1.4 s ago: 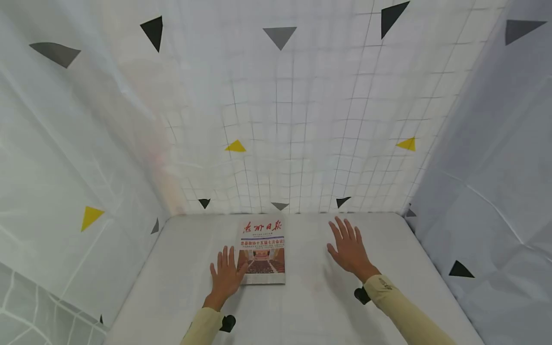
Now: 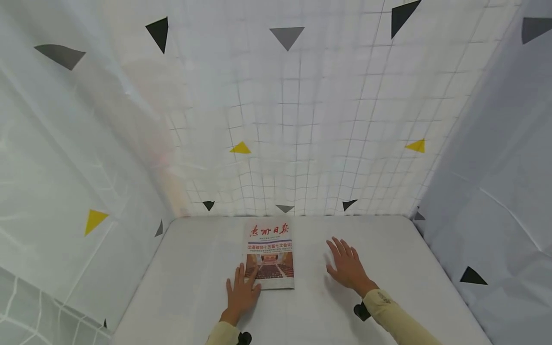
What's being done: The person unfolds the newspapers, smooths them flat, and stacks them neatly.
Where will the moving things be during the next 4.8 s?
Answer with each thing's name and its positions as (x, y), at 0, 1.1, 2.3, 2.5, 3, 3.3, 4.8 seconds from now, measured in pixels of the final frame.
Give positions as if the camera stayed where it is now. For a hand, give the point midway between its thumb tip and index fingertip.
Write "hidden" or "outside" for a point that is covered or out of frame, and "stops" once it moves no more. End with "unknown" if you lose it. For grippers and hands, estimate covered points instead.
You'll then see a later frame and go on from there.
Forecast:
Chinese newspaper with red print: (269, 253) (286, 258) (294, 262) stops
left hand: (264, 276) (281, 284) (288, 287) stops
right hand: (334, 253) (330, 263) (320, 263) (319, 262) (318, 261) (317, 262) (315, 258)

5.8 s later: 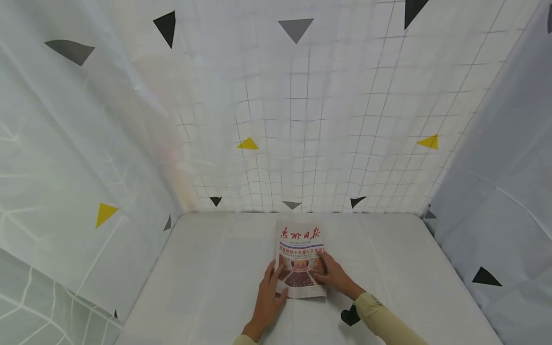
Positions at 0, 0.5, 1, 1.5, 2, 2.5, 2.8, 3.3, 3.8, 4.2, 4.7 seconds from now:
left hand: (291, 276) (299, 271) (300, 269) (308, 272) (311, 279) (305, 283) (306, 285) (302, 284) (289, 281) unknown
right hand: (320, 263) (318, 263) (316, 266) (306, 264) (316, 272) (323, 271) (328, 266) (345, 268) (355, 268) (364, 267) (364, 263)

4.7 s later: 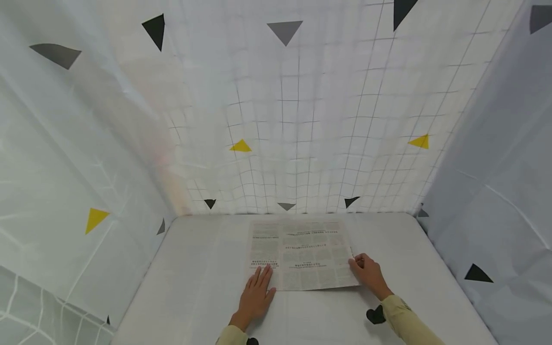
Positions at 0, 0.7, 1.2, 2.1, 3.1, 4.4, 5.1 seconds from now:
left hand: (279, 279) (268, 274) (266, 274) (267, 273) (263, 273) stops
right hand: (358, 262) (356, 262) (357, 259) (350, 243) (348, 237) (352, 233) (366, 234)

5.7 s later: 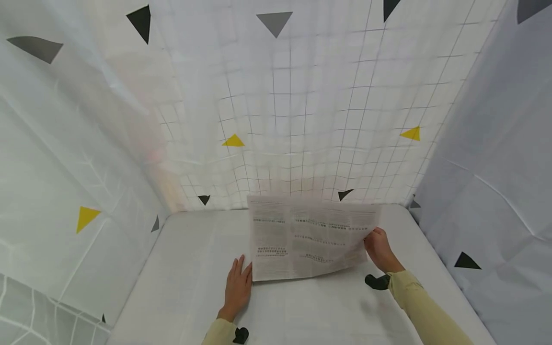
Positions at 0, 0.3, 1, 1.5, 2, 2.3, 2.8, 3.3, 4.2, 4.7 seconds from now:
Chinese newspaper with red print: (309, 239) (308, 245) (307, 259) (309, 274) stops
right hand: (366, 226) (367, 233) (369, 232) (358, 243) (355, 259) (354, 257) (351, 259) stops

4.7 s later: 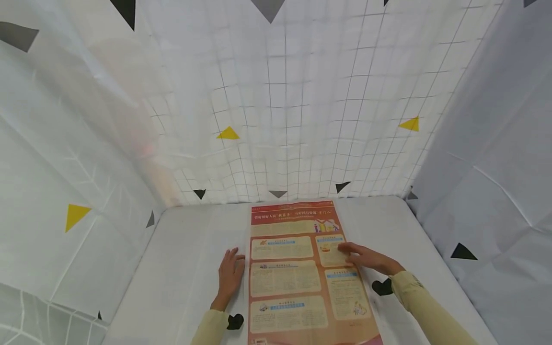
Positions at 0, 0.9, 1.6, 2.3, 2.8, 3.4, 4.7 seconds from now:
left hand: (250, 259) (253, 261) (254, 262) (254, 262) (253, 261) (254, 258) (257, 250)

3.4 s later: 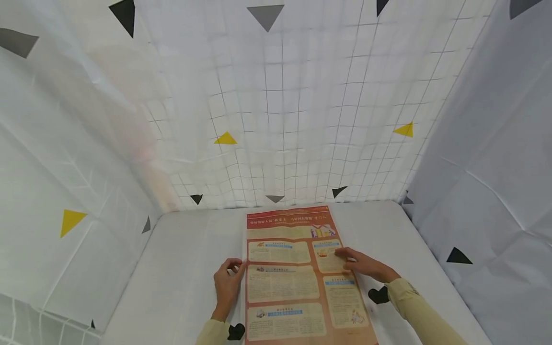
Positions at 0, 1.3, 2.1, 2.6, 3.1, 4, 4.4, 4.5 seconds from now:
left hand: (251, 263) (254, 255) (259, 244) (263, 238) (269, 232) (281, 224) (288, 222) (290, 222)

